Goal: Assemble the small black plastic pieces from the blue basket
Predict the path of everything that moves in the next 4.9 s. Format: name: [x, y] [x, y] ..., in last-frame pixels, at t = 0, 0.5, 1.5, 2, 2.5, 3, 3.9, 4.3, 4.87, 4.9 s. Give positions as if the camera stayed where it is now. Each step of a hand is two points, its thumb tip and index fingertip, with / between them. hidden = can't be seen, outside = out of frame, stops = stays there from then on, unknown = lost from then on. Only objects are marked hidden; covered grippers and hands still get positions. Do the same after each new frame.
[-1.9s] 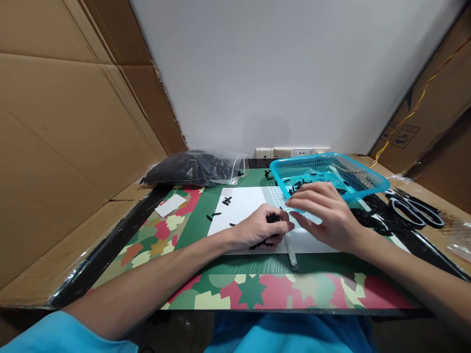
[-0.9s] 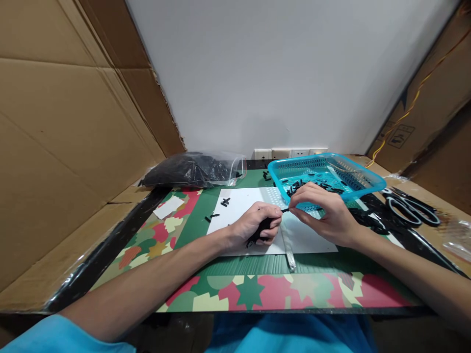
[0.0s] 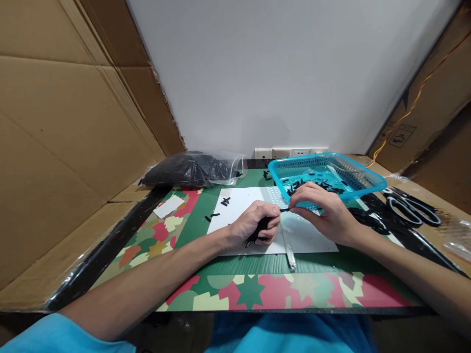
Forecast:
left hand: [283, 212]/[269, 225] [282, 209]/[269, 226] [283, 203]/[271, 224] [280, 203]/[270, 221] stops

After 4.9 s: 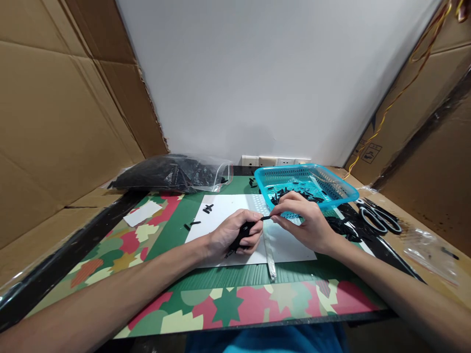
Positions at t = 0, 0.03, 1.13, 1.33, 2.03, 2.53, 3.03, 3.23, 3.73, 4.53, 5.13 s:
bunch of small black plastic pieces: [242, 233] [242, 233] [243, 233] [243, 234] [244, 238] [247, 244] [244, 239] [243, 238] [240, 235] [242, 235] [239, 228]
small black plastic piece: [266, 218] [266, 218] [267, 218] [267, 219] [267, 221] [267, 227] [266, 224] [265, 222] [264, 221] [264, 221] [257, 211]
left hand: [262, 216]/[251, 233] [262, 216]/[251, 232] [263, 214]/[251, 233] [264, 216]/[252, 233] [267, 220]/[254, 234] [273, 227]/[256, 241] [266, 219]/[253, 236] [265, 219]/[252, 235] [260, 219]/[250, 233] [262, 218]/[250, 233] [253, 207]/[245, 224]
right hand: [275, 216]/[272, 218] [275, 216]/[272, 218] [274, 219]/[271, 220] [274, 220]/[271, 220] [274, 224]/[269, 222] [271, 228]/[270, 233] [271, 223]/[269, 225] [269, 227]/[267, 224] [271, 223]/[270, 224] [271, 222]/[271, 223] [270, 251]/[269, 249]

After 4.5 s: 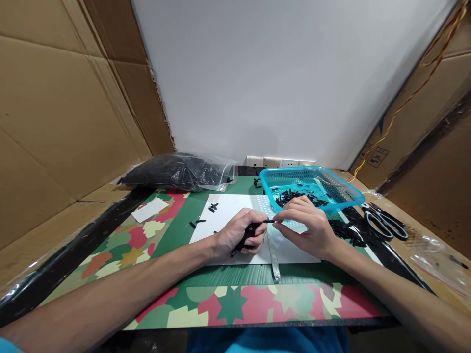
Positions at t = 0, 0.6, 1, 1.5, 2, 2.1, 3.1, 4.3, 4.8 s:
slim silver craft knife: [273, 253] [272, 258] [273, 259] [301, 258] [296, 265] [296, 265] [300, 257] [308, 249] [311, 255]
small black plastic piece: [269, 221] [263, 210] [264, 211] [265, 215] stops
left hand: [268, 218]/[256, 232] [258, 207]/[251, 223] [259, 208]/[252, 224] [262, 211]/[253, 226] [262, 211]/[255, 227] [263, 211]/[254, 227] [265, 211]/[257, 228] [261, 213]/[252, 227] [261, 212]/[252, 227]
right hand: [276, 222]/[277, 223] [274, 250]/[273, 249] [273, 261]/[276, 259] [296, 257]/[287, 255] [286, 259]/[283, 262] [286, 260]/[282, 261] [283, 234]/[277, 236] [283, 224]/[285, 228] [281, 229]/[283, 235]

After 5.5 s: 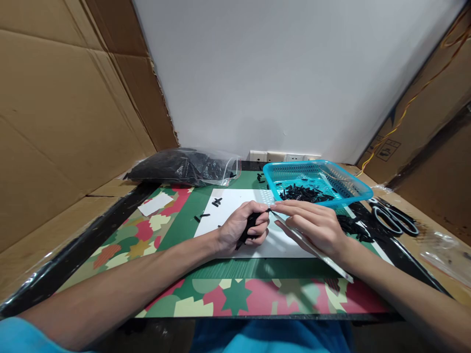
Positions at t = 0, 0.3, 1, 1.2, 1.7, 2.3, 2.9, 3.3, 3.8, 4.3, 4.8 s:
slim silver craft knife: [314, 249] [306, 255] [317, 255] [304, 262] [307, 269] [307, 252] [307, 252] [305, 256] [320, 248] stops
left hand: [266, 207]/[257, 223] [267, 207]/[257, 222] [262, 206]/[252, 221] [258, 205]/[248, 218] [261, 208]/[251, 221] [263, 210]/[254, 223] stops
right hand: [285, 223]/[286, 230] [287, 227]/[285, 236] [285, 228]/[294, 238] [282, 243]/[281, 244] [289, 235]/[282, 234] [286, 231]/[280, 231] [283, 229]/[282, 229] [282, 226]/[281, 232] [285, 223]/[285, 223] [284, 226]/[286, 227] [284, 221]/[286, 230]

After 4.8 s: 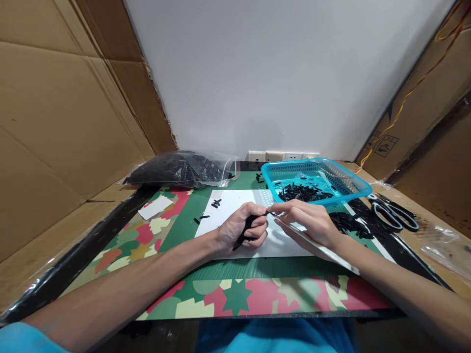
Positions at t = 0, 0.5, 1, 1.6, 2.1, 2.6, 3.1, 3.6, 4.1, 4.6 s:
bunch of small black plastic pieces: [246, 227] [246, 227] [240, 221] [241, 221] [241, 224] [244, 228] [246, 225] [247, 222] [253, 239] [254, 239]
slim silver craft knife: [314, 244] [306, 250] [302, 256] [255, 259] [241, 253] stops
small black plastic piece: [267, 212] [269, 211] [258, 201] [259, 202] [264, 211] [270, 216] [274, 213] hidden hidden hidden
left hand: [264, 211]/[252, 225] [265, 210]/[254, 223] [257, 199]/[245, 213] [258, 200]/[246, 213] [259, 208]/[245, 220] [265, 214]/[252, 226] [262, 209]/[254, 224] [262, 201]/[254, 223] [275, 205]/[269, 230] [280, 209]/[267, 232]
right hand: [282, 220]/[284, 229] [283, 222]/[284, 228] [278, 235]/[282, 239] [271, 235]/[273, 235] [275, 222]/[273, 214] [277, 219]/[274, 218] [284, 215]/[282, 216] [308, 221]/[325, 225] [276, 239]/[262, 233] [278, 239]/[271, 235]

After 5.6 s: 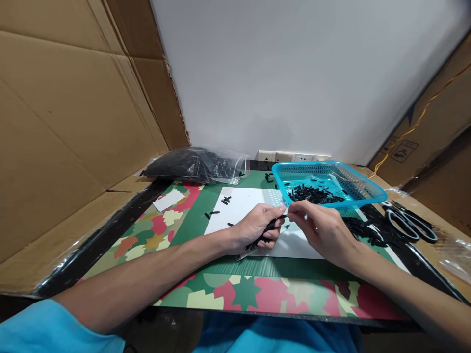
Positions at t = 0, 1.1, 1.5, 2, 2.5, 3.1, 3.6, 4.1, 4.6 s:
right hand: [291, 215]/[290, 216] [290, 222]/[286, 218] [294, 221]/[289, 218] [295, 219]/[292, 219] [288, 220]/[286, 224] [289, 224]/[285, 229] [290, 221]/[286, 228] [290, 226]/[282, 229] [290, 222]/[282, 230]

